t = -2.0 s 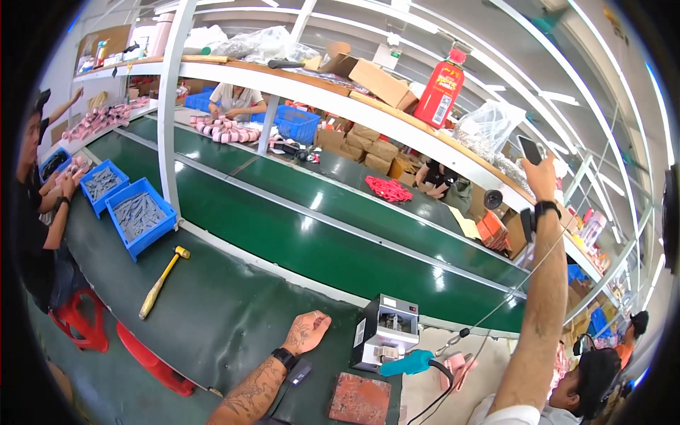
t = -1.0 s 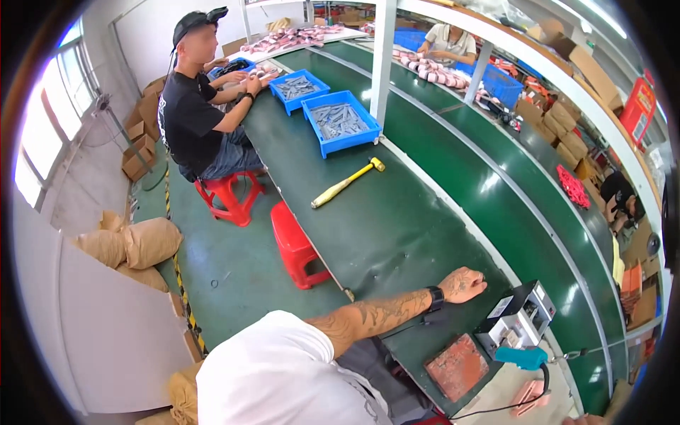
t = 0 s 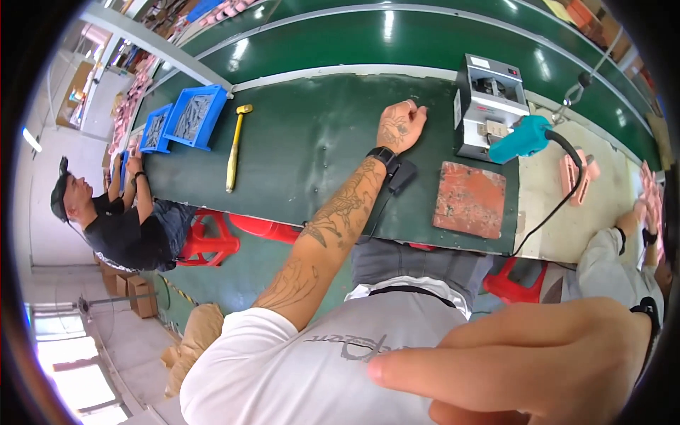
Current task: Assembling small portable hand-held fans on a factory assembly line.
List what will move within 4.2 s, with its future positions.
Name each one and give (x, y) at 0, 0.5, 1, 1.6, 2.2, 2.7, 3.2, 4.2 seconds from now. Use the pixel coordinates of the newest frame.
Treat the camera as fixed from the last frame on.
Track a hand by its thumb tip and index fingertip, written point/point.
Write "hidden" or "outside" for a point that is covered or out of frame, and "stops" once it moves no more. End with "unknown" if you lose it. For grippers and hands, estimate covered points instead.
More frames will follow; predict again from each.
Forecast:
teal electric screwdriver: (521, 139) (521, 139) (507, 136) (572, 250) (576, 232) (560, 225) (584, 180) (537, 112)
pink hand-held fan: (572, 175) (572, 175) (572, 175) (574, 168) (568, 187) (499, 201) (508, 210) hidden
left hand: (422, 110)/(412, 118) (428, 107)/(417, 115) (404, 97)/(399, 107) (576, 170)/(557, 143) (559, 195)/(556, 186) (481, 205)/(492, 186) (496, 213)/(497, 195) (491, 209)/(495, 184)
right hand: outside/(523, 420) (542, 370)/(592, 290) (489, 154)/(514, 132) (560, 245)/(565, 225) (564, 228)/(567, 206) (545, 222)/(539, 193) (599, 183)/(558, 152) (515, 101)/(506, 107)

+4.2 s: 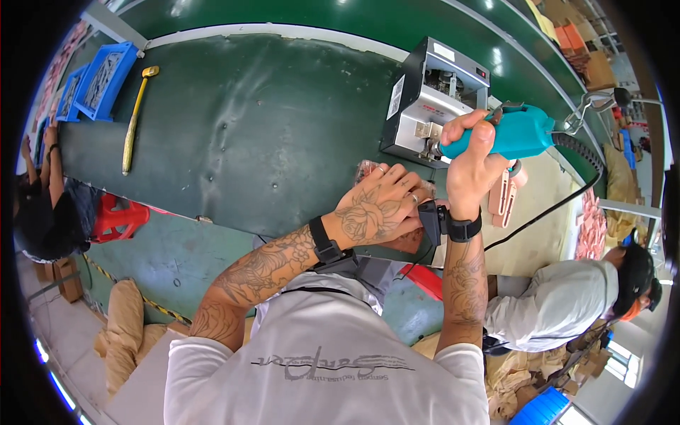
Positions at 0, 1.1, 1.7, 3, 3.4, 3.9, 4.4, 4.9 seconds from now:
teal electric screwdriver: (501, 135) (501, 200) (511, 191) (504, 219) (497, 216) (507, 241) (501, 277) (504, 270)
pink hand-held fan: hidden (428, 211) (432, 208) (428, 206) (429, 204) (433, 226) (211, 114) (190, 100)
left hand: (415, 221)/(424, 195) (420, 223)/(418, 195) (421, 220)/(420, 189) (413, 207)/(420, 189) (415, 208)/(425, 189) (414, 229)/(429, 218) (274, 172)/(258, 138) (387, 246)/(411, 202)
right hand: (482, 121)/(465, 119) (486, 189)/(470, 179) (503, 171)/(480, 160) (499, 214)/(480, 188) (486, 208)/(470, 198) (511, 233)/(488, 211) (495, 279)/(487, 234) (484, 269)/(480, 231)

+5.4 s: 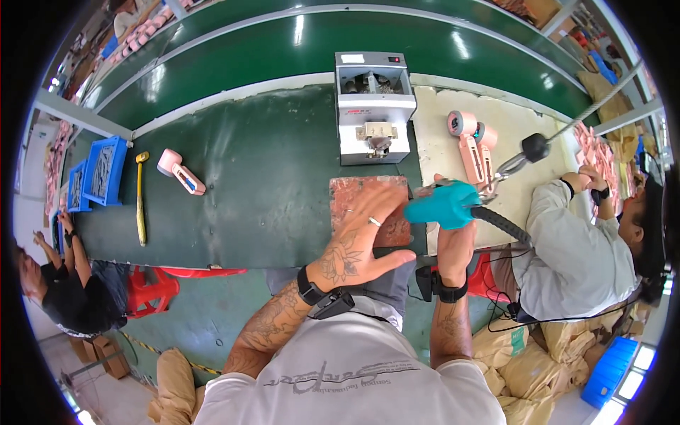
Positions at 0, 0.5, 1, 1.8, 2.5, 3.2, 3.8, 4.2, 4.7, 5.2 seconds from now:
teal electric screwdriver: (443, 205) (418, 231) (424, 251) (412, 247) (396, 244) (360, 208) (441, 252) (423, 283) (449, 212) (447, 214)
left hand: (408, 253)/(401, 195) (418, 260)/(409, 237) (410, 282)/(402, 252) (406, 282)/(397, 254) (394, 276)/(393, 254) (383, 231)/(382, 211) (416, 286)/(410, 256) (387, 318)/(366, 308) (426, 349)/(425, 334) (427, 358)/(434, 344)
right hand: (448, 210)/(444, 182) (420, 203)/(428, 198) (496, 38)/(484, 32) outside (380, 317)/(384, 299) (388, 291)/(378, 297) (436, 319)/(431, 287) (443, 261)/(416, 212) (437, 203)/(426, 171) (434, 205)/(433, 175)

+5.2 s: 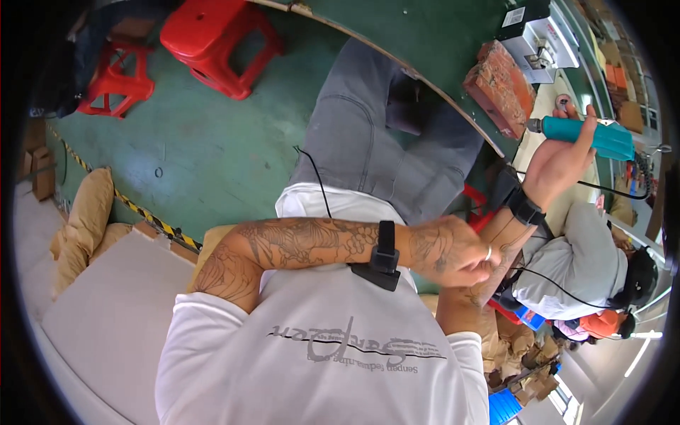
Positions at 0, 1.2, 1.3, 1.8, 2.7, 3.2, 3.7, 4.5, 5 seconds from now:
teal electric screwdriver: (584, 136) (586, 168) (586, 160) (575, 133) (593, 189) (597, 185) (592, 187) (592, 172) (595, 173)
pink hand-held fan: hidden (571, 126) (571, 126) (571, 126) (571, 126) (555, 121) (556, 123) (527, 112) (527, 122)
left hand: (477, 270)/(489, 256) (519, 97)/(538, 60) (495, 147)/(527, 112) (468, 128)/(508, 108) (565, 142)/(560, 121) (563, 134)/(550, 116) (537, 121)/(551, 111) (505, 115)/(522, 101) (496, 125)/(521, 114)
right hand: (592, 120)/(586, 107) (581, 149)/(562, 133) (584, 144)/(568, 132) (570, 124)/(566, 116) (591, 177)/(581, 165) (598, 174)/(584, 162) (590, 177)/(574, 160) (593, 167)/(567, 147) (595, 176)/(571, 148)

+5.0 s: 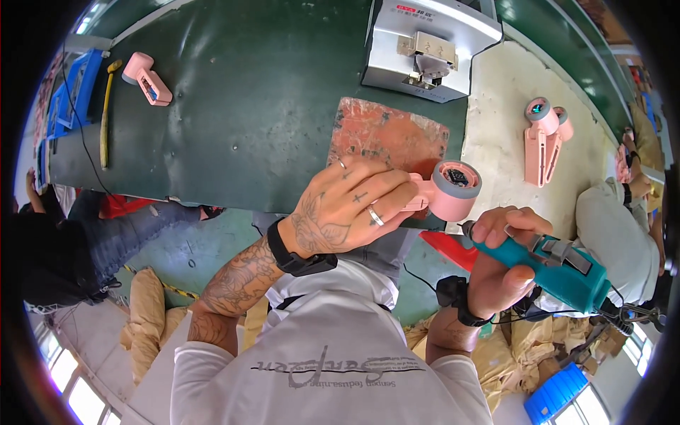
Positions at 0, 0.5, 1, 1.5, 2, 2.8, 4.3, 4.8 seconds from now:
teal electric screwdriver: (544, 266) (541, 256) (529, 250) (520, 228) (508, 212) (554, 203) (499, 81) (499, 81)
pink hand-held fan: (430, 193) (430, 192) (433, 186) (434, 189) (433, 189) (404, 180) (418, 206) (400, 218)
pink fan handle cover: hidden hidden hidden hidden hidden (390, 215) (445, 260) (459, 261)
left hand: (395, 207)/(415, 190) (399, 203)/(415, 185) (392, 207)/(400, 200) (390, 208)/(394, 206) (393, 207)/(398, 209) (382, 193)/(375, 185) (395, 215)/(424, 204) (393, 211)/(421, 218)
right hand: (524, 294)/(514, 208) (525, 286)/(515, 201) (528, 297)/(518, 207) (532, 302)/(521, 212) (540, 303)/(524, 214) (527, 195)/(538, 156) (416, 274)/(466, 243) (491, 265)/(472, 222)

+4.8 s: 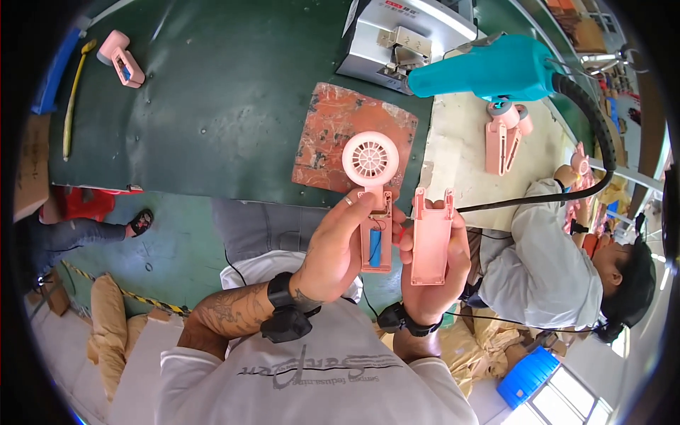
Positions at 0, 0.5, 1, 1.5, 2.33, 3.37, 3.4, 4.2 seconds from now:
teal electric screwdriver: (487, 70) (487, 70) (487, 70) (487, 70) (487, 70) (487, 70) (487, 70) (518, 165)
pink hand-held fan: (373, 199) (387, 210) (465, 251) (546, 156) hidden hidden hidden hidden
pink fan handle cover: (431, 239) (463, 272) hidden hidden hidden hidden hidden hidden
left hand: (367, 192)/(392, 199) (379, 225)/(398, 209) (450, 273)/(459, 239) (410, 255)/(438, 237) (220, 71)/(226, 63) (234, 102)/(237, 91) (241, 105)/(245, 95) (310, 75)/(317, 59)
right hand: (464, 240)/(441, 203) (436, 273)/(467, 240) (448, 267)/(447, 235) (551, 155)/(553, 158) (377, 286)/(371, 278) (395, 302)/(385, 296) (387, 317)/(380, 307) (482, 146)/(490, 111)

